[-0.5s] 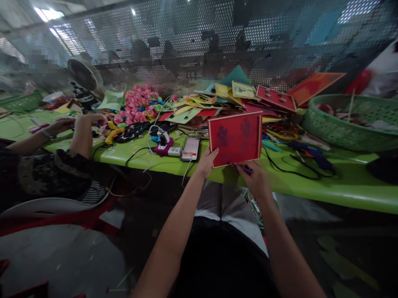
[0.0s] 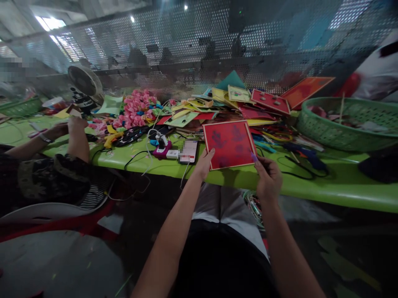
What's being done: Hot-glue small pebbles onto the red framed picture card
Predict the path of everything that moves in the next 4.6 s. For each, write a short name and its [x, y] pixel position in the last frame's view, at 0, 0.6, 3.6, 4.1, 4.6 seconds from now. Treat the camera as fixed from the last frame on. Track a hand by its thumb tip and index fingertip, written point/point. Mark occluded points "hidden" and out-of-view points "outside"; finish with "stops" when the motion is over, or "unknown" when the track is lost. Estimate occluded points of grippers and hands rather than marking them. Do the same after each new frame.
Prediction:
red framed card with purple flower drawings: [229, 145] [230, 150] [236, 156] stops
purple pen: [254, 158] [260, 159] [280, 158] stops
left hand: [215, 149]/[216, 145] [217, 150]/[212, 141] [215, 170]/[220, 162] stops
right hand: [258, 161]/[257, 159] [262, 162]/[261, 160] [279, 157]/[283, 158] [280, 159]/[283, 160] [278, 160]/[283, 159]

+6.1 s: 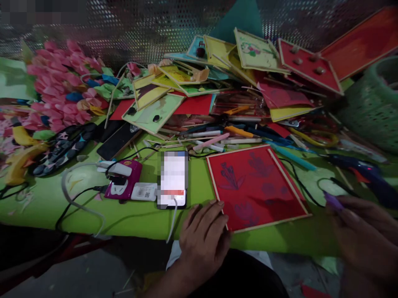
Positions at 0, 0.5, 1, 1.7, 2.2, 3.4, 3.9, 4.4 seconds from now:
purple pen: hidden hidden hidden [334, 203] [333, 196] [362, 211] [364, 110] [322, 80]
yellow framed card: [290, 113] [290, 113] [290, 113] [290, 113] [290, 113] [290, 113] [290, 113] [282, 104]
left hand: [224, 227]/[229, 219] [224, 228]/[229, 219] [225, 228]/[229, 219] [225, 228]/[229, 219] [224, 226]/[228, 219] [214, 216]/[222, 212] [226, 224]/[237, 211] [283, 112]/[278, 108]

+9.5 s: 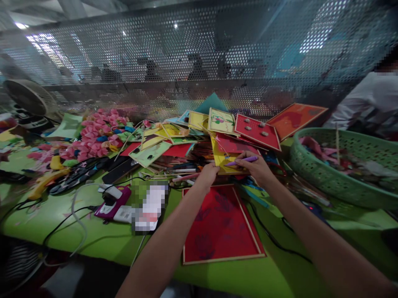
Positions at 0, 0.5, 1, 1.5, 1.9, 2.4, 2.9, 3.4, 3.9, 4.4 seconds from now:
purple pen: [244, 161] [245, 161] [247, 161] [250, 161] [257, 156] [254, 159] [252, 160] [252, 159] [251, 160] [251, 162]
right hand: [235, 161]/[239, 161] [236, 161]/[241, 162] [238, 161]/[243, 162] [241, 159]/[246, 161] [249, 156]/[253, 157] [245, 158]/[249, 160] [244, 160]/[246, 161] stops

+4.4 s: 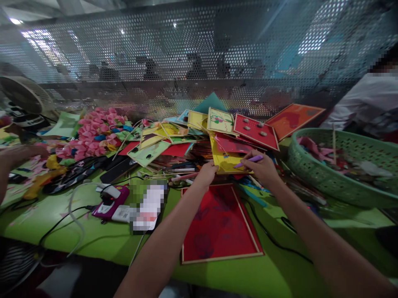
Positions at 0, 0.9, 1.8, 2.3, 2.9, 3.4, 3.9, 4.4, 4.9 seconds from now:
purple pen: [249, 161] [251, 161] [253, 159] [251, 159] [249, 162] [253, 159] [261, 156] [257, 158] [258, 159]
right hand: [241, 161]/[245, 162] [242, 161]/[246, 162] [245, 159]/[248, 161] [244, 158]/[247, 160] [242, 162]/[244, 163] [244, 158]/[248, 160] [251, 155]/[256, 157] [249, 157]/[253, 158] [250, 158]/[253, 159]

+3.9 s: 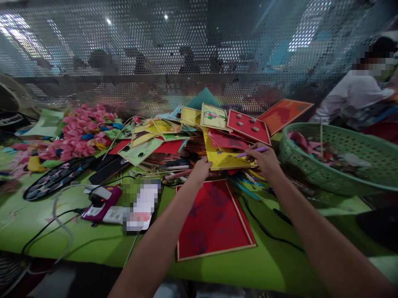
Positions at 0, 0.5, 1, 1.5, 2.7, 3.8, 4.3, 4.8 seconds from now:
purple pen: [254, 151] [250, 154] [251, 154] [253, 154] [251, 153] [278, 147] [283, 146] [265, 172]
left hand: [215, 165]/[219, 157] [215, 165]/[219, 157] [215, 165]/[219, 157] [215, 164]/[217, 158] [214, 165]/[218, 157] [200, 142]/[196, 132] [186, 202]/[189, 194] [178, 245]/[181, 222]
right hand: [244, 150]/[249, 152] [241, 153]/[246, 154] [243, 154]/[246, 155] [246, 154]/[249, 155] [243, 151]/[247, 153] [264, 143]/[269, 140] [269, 141]/[272, 138] unknown

